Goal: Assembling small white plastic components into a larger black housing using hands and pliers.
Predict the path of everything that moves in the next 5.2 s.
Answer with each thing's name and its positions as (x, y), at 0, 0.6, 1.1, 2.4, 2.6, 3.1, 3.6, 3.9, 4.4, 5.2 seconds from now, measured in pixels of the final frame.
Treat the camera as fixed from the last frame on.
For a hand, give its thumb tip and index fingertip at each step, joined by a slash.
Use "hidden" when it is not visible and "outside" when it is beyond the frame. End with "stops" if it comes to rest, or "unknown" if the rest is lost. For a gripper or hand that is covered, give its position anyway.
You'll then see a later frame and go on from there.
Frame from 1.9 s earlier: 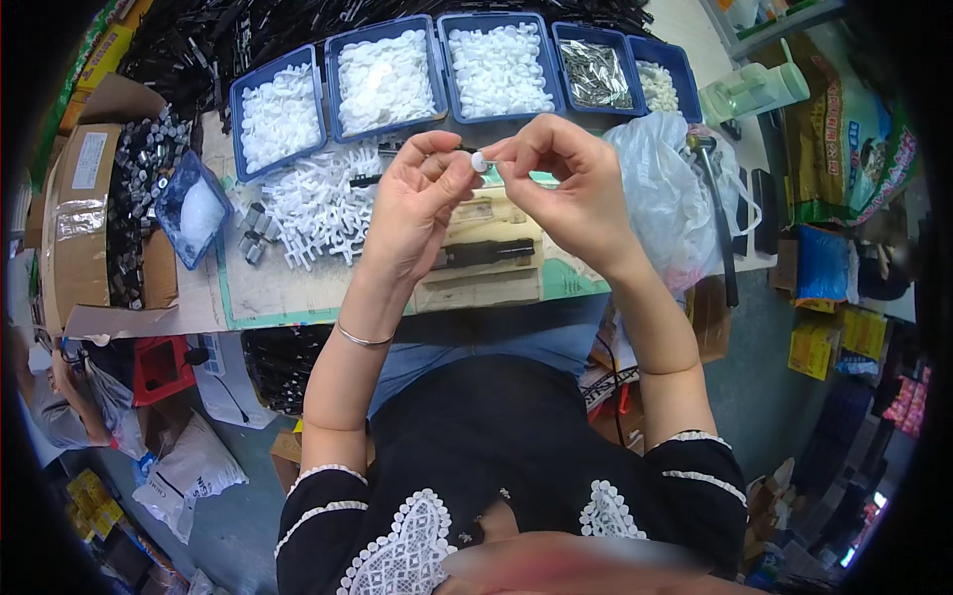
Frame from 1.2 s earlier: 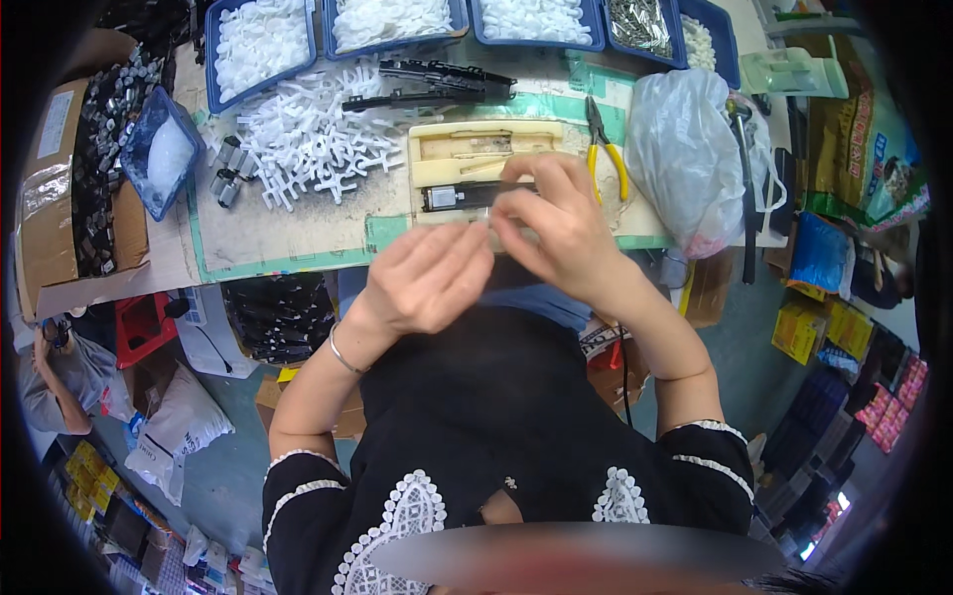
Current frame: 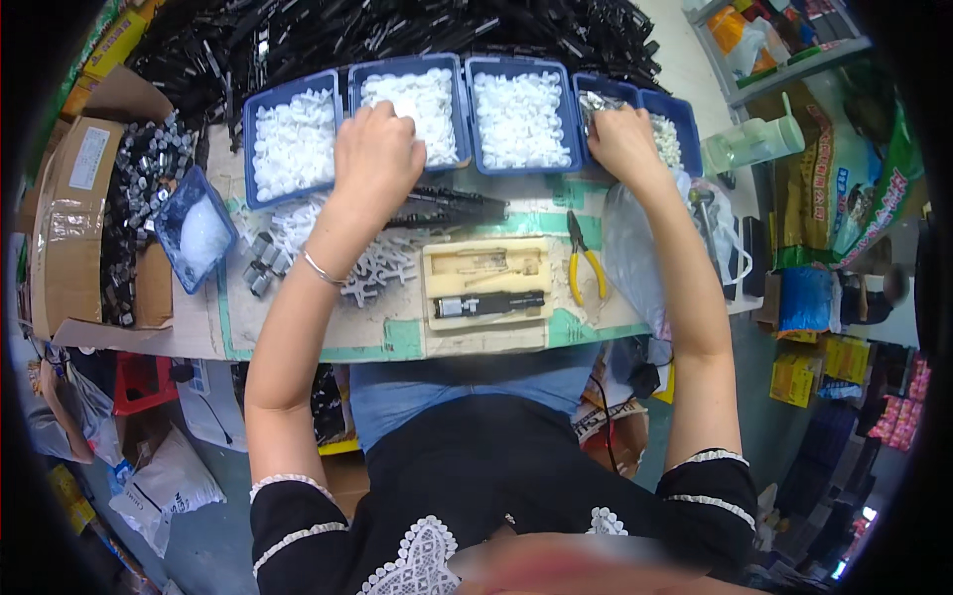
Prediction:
small white plastic wheel: hidden (390, 138) (508, 228) (475, 305) stops
small white plastic wheel: hidden hidden hidden hidden hidden hidden hidden hidden (313, 143) (457, 239)
thin metal pin: hidden (604, 116) (520, 228) (484, 307) hidden hidden hidden hidden hidden hidden
thin metal pin: hidden hidden hidden hidden hidden hidden hidden hidden (566, 139) (476, 240)
left hand: (414, 143)/(402, 140) (418, 130)/(413, 134) (491, 225)/(490, 229) (472, 341)/(467, 314) (492, 359)/(487, 323) (461, 335)/(458, 306) (336, 191)/(329, 179) (326, 123)/(316, 124) (326, 133)/(320, 134) (443, 247)/(445, 246)
right hand: (597, 137)/(603, 138) (597, 126)/(599, 127) (519, 242)/(539, 234) (500, 315)/(499, 307) (500, 318)/(496, 306) (551, 258)/(549, 234) (605, 132)/(607, 128) (606, 117)/(613, 116) (574, 141)/(566, 137) (485, 251)/(498, 241)

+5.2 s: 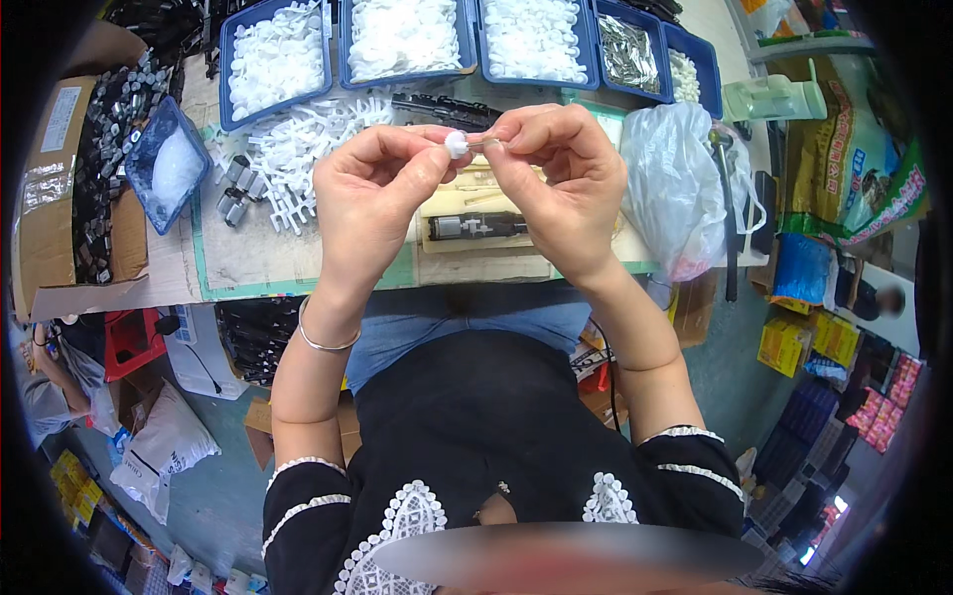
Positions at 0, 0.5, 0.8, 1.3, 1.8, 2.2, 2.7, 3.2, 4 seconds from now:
small white plastic wheel: (456, 144) (459, 181) (476, 185) (481, 232) (486, 226) (492, 223) stops
thin metal pin: (479, 143) (472, 183) (479, 204) (491, 235) (496, 229) (503, 226) hidden hidden hidden
left hand: (439, 152)/(441, 152) (458, 198)/(433, 170) (464, 207)/(470, 193) (481, 249)/(458, 176) (461, 257)/(470, 231) (474, 268)/(487, 237) (482, 274)/(489, 245) (478, 264)/(500, 235) (395, 204)/(395, 176)
right hand: (490, 157)/(507, 145) (483, 191)/(489, 165) (484, 209)/(495, 197) (500, 243)/(503, 230) (512, 231)/(517, 225) (521, 237)/(519, 226) (506, 245)/(506, 224) (687, 180)/(695, 152) (731, 170)/(733, 148)

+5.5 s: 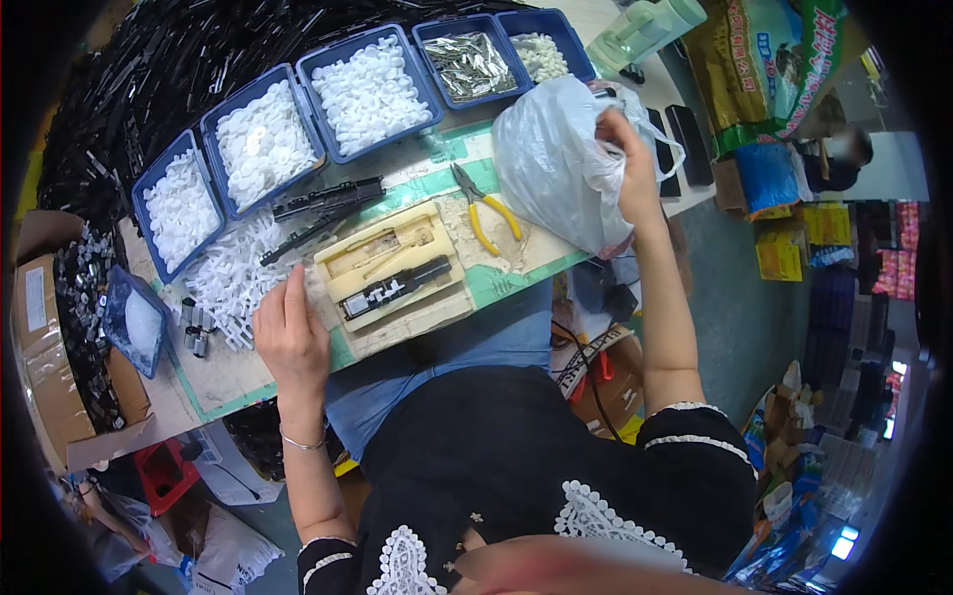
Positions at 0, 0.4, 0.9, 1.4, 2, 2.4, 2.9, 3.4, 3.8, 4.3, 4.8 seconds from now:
bunch of grey plastic tubes: hidden hidden hidden hidden (717, 115) (457, 158) (430, 160) (453, 161) stops
grey plastic tube: hidden hidden hidden hidden hidden hidden hidden (463, 147) (438, 178) (323, 259) (341, 278)
white plastic cross piece: hidden hidden hidden (305, 299) (317, 284) (336, 279) (273, 315) (146, 323) (158, 312) (237, 309) (330, 284)
left hand: (300, 299)/(296, 265) (309, 295)/(305, 262) (313, 302)/(308, 273) (307, 306)/(295, 284) (316, 295)/(309, 278) (326, 294)/(320, 281) (266, 330)/(256, 318) (139, 341)/(134, 330) (154, 325)/(152, 318) (221, 321)/(220, 305) (305, 295)/(305, 280)
right hand: (585, 147)/(594, 121) (501, 194)/(488, 160) (639, 146)/(636, 128) (563, 151)/(565, 125) (725, 98)/(714, 83) (440, 162)/(443, 148) (438, 174)/(433, 159) (469, 150)/(462, 130) (451, 177)/(452, 150) (363, 277)/(342, 255) (378, 299)/(362, 265)

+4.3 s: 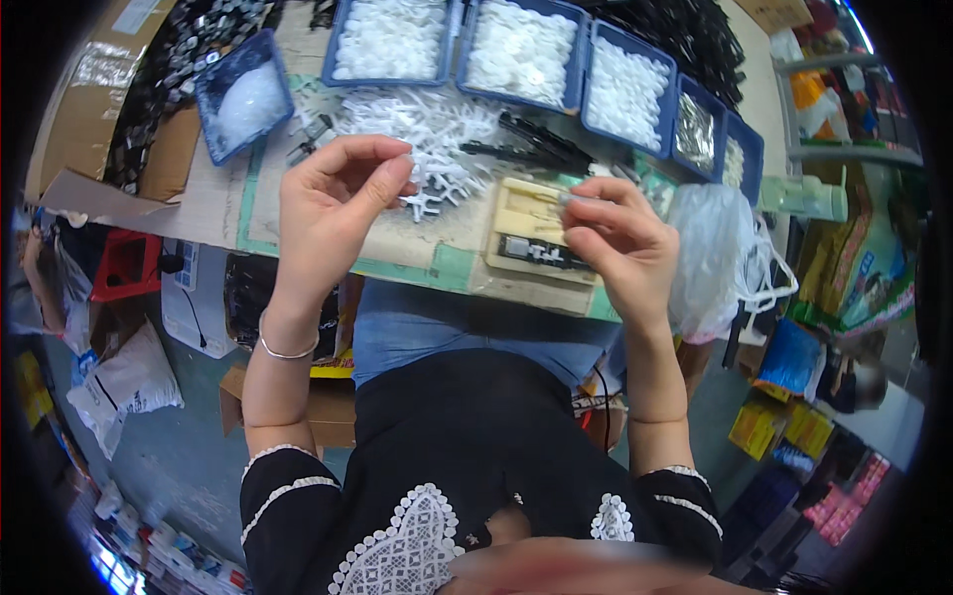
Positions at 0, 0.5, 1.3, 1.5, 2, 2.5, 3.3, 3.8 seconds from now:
black plastic cover: hidden hidden hidden hidden hidden hidden outside (565, 260)
grey plastic tube: (578, 199) (571, 225) (604, 268) (588, 266) (585, 263) (584, 264) (584, 264) hidden
white plastic cross piece: (415, 167) (523, 216) (561, 254) (555, 256) (553, 256) (556, 258) (556, 258) hidden
left hand: (399, 164)/(403, 148) (504, 208)/(503, 195) (530, 276)/(544, 254) (529, 278)/(547, 261) (530, 273)/(547, 255) (378, 14)/outside outside (539, 264)/(575, 239)
right hand: (569, 234)/(570, 204) (564, 261)/(576, 225) (598, 298)/(611, 279) (586, 294)/(596, 276) (595, 284)/(602, 267) (639, 267)/(644, 253) (609, 194)/(620, 169) (601, 277)/(589, 272)

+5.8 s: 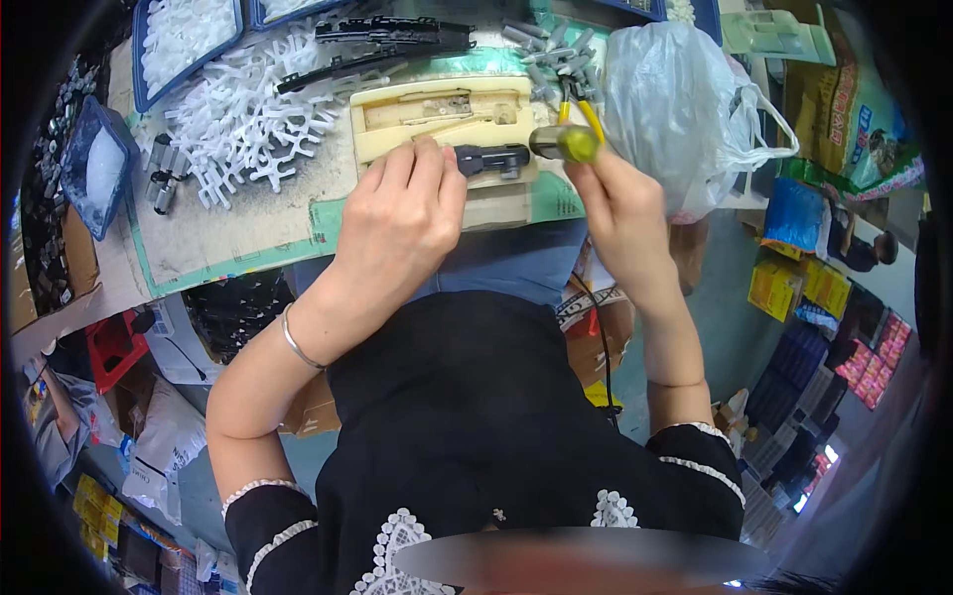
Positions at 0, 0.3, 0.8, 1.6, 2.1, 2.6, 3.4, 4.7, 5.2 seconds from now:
black plastic housing: (465, 165) (465, 165) (465, 165) (465, 165) (465, 165) (454, 162) (423, 149) (395, 238) (378, 203)
black plastic cover: (465, 159) (465, 159) (465, 159) (465, 159) (465, 159) (459, 160) (430, 147) (395, 241) (377, 206)
yellow-handled pliers: (573, 103) (573, 103) (573, 103) (573, 103) (573, 103) (573, 103) (566, 113) (604, 187) (577, 143)
black-handled hammer: (599, 176) (624, 203) (601, 166) (506, 186) (767, 106) (741, 152) (733, 176) stops
left hand: (434, 184)/(443, 151) (438, 182)/(441, 152) (450, 218)/(459, 190) (461, 242)/(465, 227) (436, 233)/(453, 221) (441, 188)/(445, 143) (433, 135)/(440, 97) (400, 181)/(438, 172) (290, 118)/(333, 104)
right hand: (563, 177)/(559, 143) (564, 189)/(557, 154) (565, 157)/(563, 151) (416, 191)/(401, 151) (753, 98)/(756, 75) (718, 88)/(725, 77) (563, 146)/(580, 137) (568, 217)/(590, 225) (472, 269)/(474, 204)

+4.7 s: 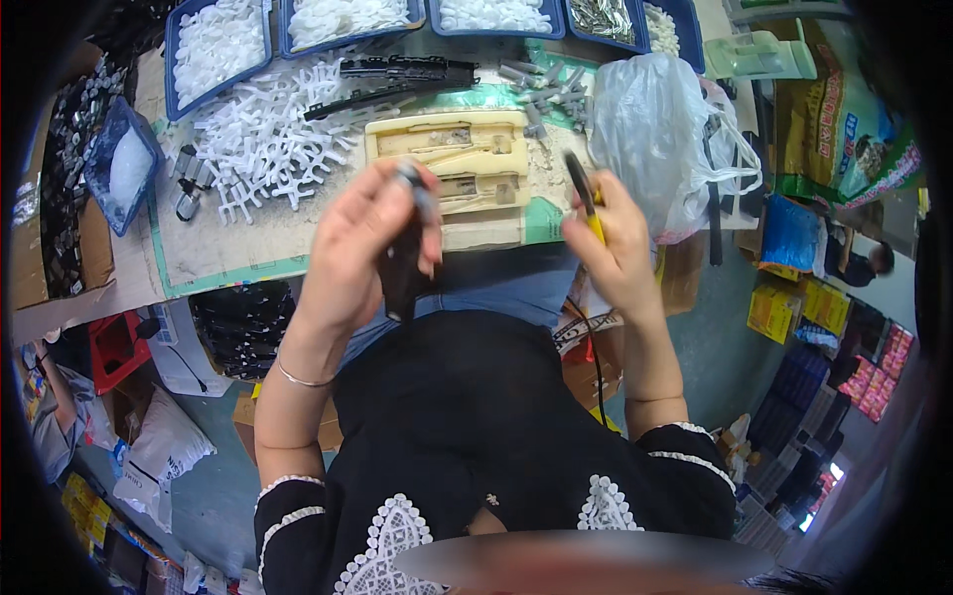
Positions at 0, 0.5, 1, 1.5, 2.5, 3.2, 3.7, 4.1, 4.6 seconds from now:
black plastic housing: (404, 245) (384, 222) (370, 287) (298, 346) hidden hidden hidden hidden hidden
black plastic cover: (404, 245) (388, 220) (374, 284) (301, 344) hidden hidden hidden hidden hidden
black plastic housing: hidden hidden hidden hidden (469, 69) (457, 187) (443, 186) (453, 185) (453, 185)
yellow-handled pliers: (588, 205) (565, 167) stops
small grey and black block: hidden hidden hidden hidden (190, 196) (186, 184) (409, 189) stops
left hand: (410, 195)/(441, 190) (314, 138)/(352, 129) (270, 217)/(307, 193) (306, 341)/(295, 314) (213, 234)/(198, 226) (199, 216)/(189, 192) (399, 193)/(397, 175) (421, 94)/(415, 86) outside
right hand: (557, 235)/(578, 242) (470, 280)/(473, 221) (416, 332)/(403, 295) (398, 311)/(375, 281) (482, 73)/(477, 44) (483, 199)/(488, 187) (469, 202)/(484, 200) (574, 43)/(580, 37) (583, 6)/(586, 7)

